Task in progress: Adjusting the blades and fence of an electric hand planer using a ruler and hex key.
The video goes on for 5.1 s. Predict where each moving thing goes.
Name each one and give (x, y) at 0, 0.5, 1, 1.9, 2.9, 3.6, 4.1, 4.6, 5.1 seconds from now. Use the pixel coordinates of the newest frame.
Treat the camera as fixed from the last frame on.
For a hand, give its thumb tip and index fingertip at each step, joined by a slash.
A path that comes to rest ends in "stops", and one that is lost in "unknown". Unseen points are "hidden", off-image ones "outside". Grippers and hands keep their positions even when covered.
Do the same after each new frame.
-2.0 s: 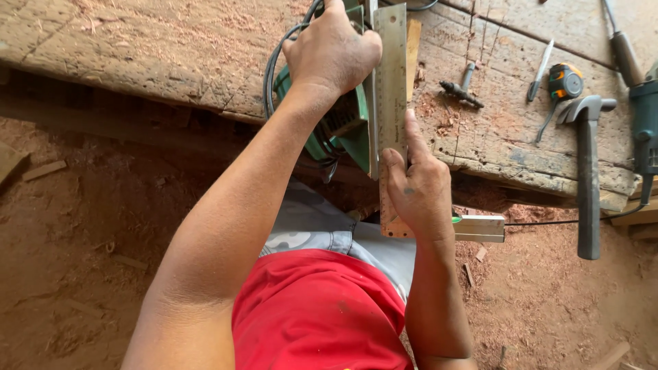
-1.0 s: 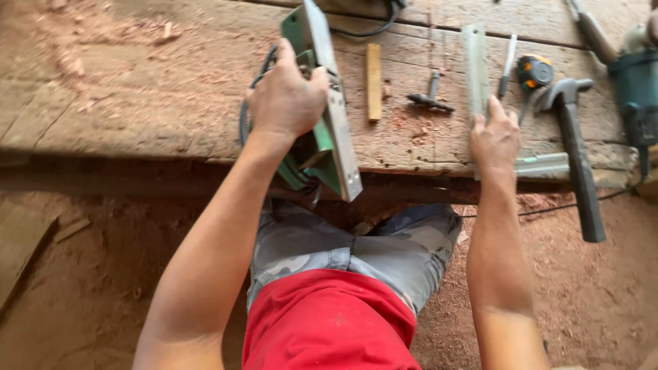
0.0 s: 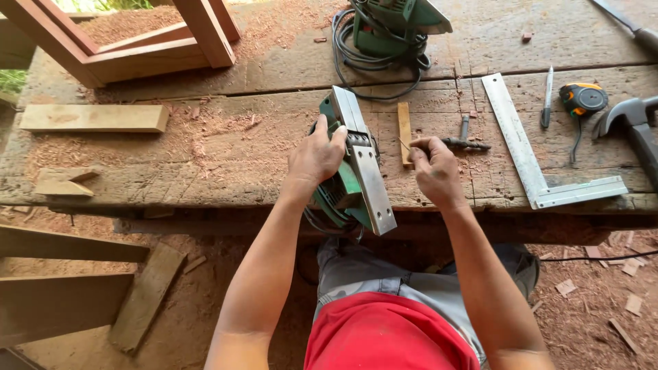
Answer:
green electric hand planer with metal sole: (351, 162) (357, 160) (369, 159) (365, 157) (378, 161) (344, 161) (346, 159) (348, 156) (349, 153)
metal L-shaped try square: (520, 148) (520, 148) (520, 148) (520, 148) (520, 148) (520, 148) (509, 138) (453, 149) (381, 180)
small wooden stick: (405, 133) (405, 133) (407, 133) (387, 166) (414, 139) stops
small thin pin: (405, 146) (355, 145) hidden hidden hidden hidden hidden hidden hidden
left hand: (340, 130)/(313, 115) (353, 153)/(356, 143) (352, 147)/(356, 142) (352, 152)/(359, 149) (382, 167)/(391, 162) (336, 130)/(317, 131) (339, 133)/(307, 108) (342, 126)/(313, 107) (341, 127)/(314, 106)
right hand: (417, 150)/(413, 152) (361, 157)/(357, 149) (402, 157)/(417, 146) (402, 180)/(403, 163) (404, 172)/(406, 152) (466, 154)/(478, 147) (503, 150)/(523, 139) (456, 168)/(463, 138) (385, 197)/(393, 158)

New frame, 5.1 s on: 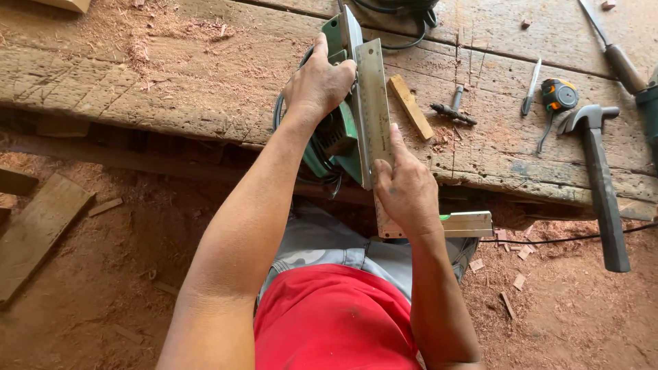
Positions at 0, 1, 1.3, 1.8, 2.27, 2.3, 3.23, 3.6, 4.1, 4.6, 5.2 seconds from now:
green electric hand planer with metal sole: (344, 105) (340, 114) (340, 116) (339, 117) (338, 117) (338, 118) (343, 121) (342, 122) (343, 123) (354, 109) (354, 109)
metal L-shaped try square: (378, 144) (377, 137) (376, 138) (374, 143) (372, 142) (371, 143) (383, 148) (381, 147) (409, 134) (485, 121) (492, 128)
small wooden stick: (411, 107) (411, 107) (411, 107) (411, 107) (411, 107) (411, 107) (411, 107) (411, 107) (411, 107) (411, 107) (426, 92)
left hand: (346, 69)/(314, 34) (347, 75)/(334, 61) (348, 72)/(331, 62) (342, 67)/(326, 63) (342, 68)/(332, 70) (341, 65)/(331, 69) (347, 68)/(330, 72) (349, 71)/(336, 71) (349, 70)/(333, 71) (358, 74)/(320, 35) (357, 79)/(319, 36)
right hand: (380, 163)/(398, 122) (378, 162)/(393, 121) (379, 164)/(392, 122) (377, 169)/(393, 126) (377, 169)/(391, 127) (377, 169)/(390, 128) (387, 166)/(400, 130) (384, 166)/(399, 130) (412, 158)/(427, 124) (475, 125)/(477, 120) (406, 91)/(417, 86)

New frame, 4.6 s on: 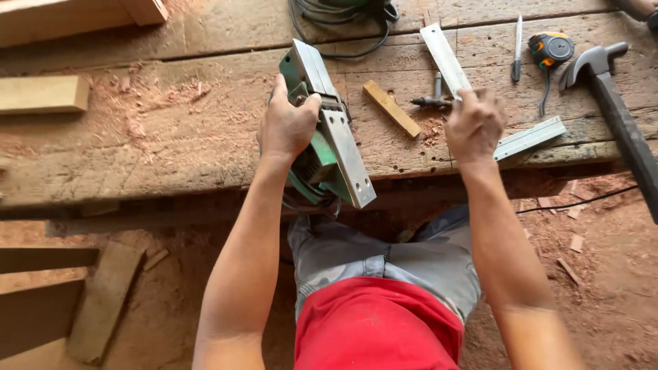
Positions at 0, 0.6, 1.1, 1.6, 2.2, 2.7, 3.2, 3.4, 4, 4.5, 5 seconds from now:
metal L-shaped try square: (462, 97) (470, 102) (470, 102) (470, 102) (470, 102) (466, 90) (404, 116) (385, 134) (360, 155) stops
small wooden stick: (392, 109) (394, 87) (394, 75) (403, 68) (373, 86) stops
right hand: (459, 100)/(460, 94) (373, 94)/(384, 84) (373, 82)/(375, 95) (378, 78)/(380, 88) (399, 104)/(411, 94) (469, 113)/(484, 94) (420, 143)/(435, 114) (393, 160)/(404, 139) (373, 174)/(380, 125) stops

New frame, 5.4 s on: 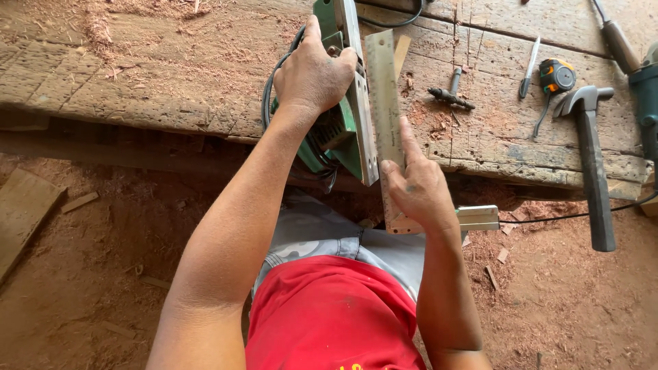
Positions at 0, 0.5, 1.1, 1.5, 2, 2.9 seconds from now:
metal L-shaped try square: (388, 138) (382, 140) (483, 116) (492, 123) stops
small wooden stick: (399, 60) (399, 60) (399, 60) (399, 60) (423, 57) (422, 58)
left hand: (344, 57)/(304, 15) (348, 63)/(305, 12) (350, 59)/(310, 7) (360, 59)/(317, 11) (356, 61)/(312, 13) (358, 65)/(316, 16)
right hand: (388, 164)/(410, 116) (381, 166)/(401, 118) (481, 130)/(492, 108) (452, 95)/(452, 98) (409, 78)/(418, 68) (410, 64)/(407, 67)

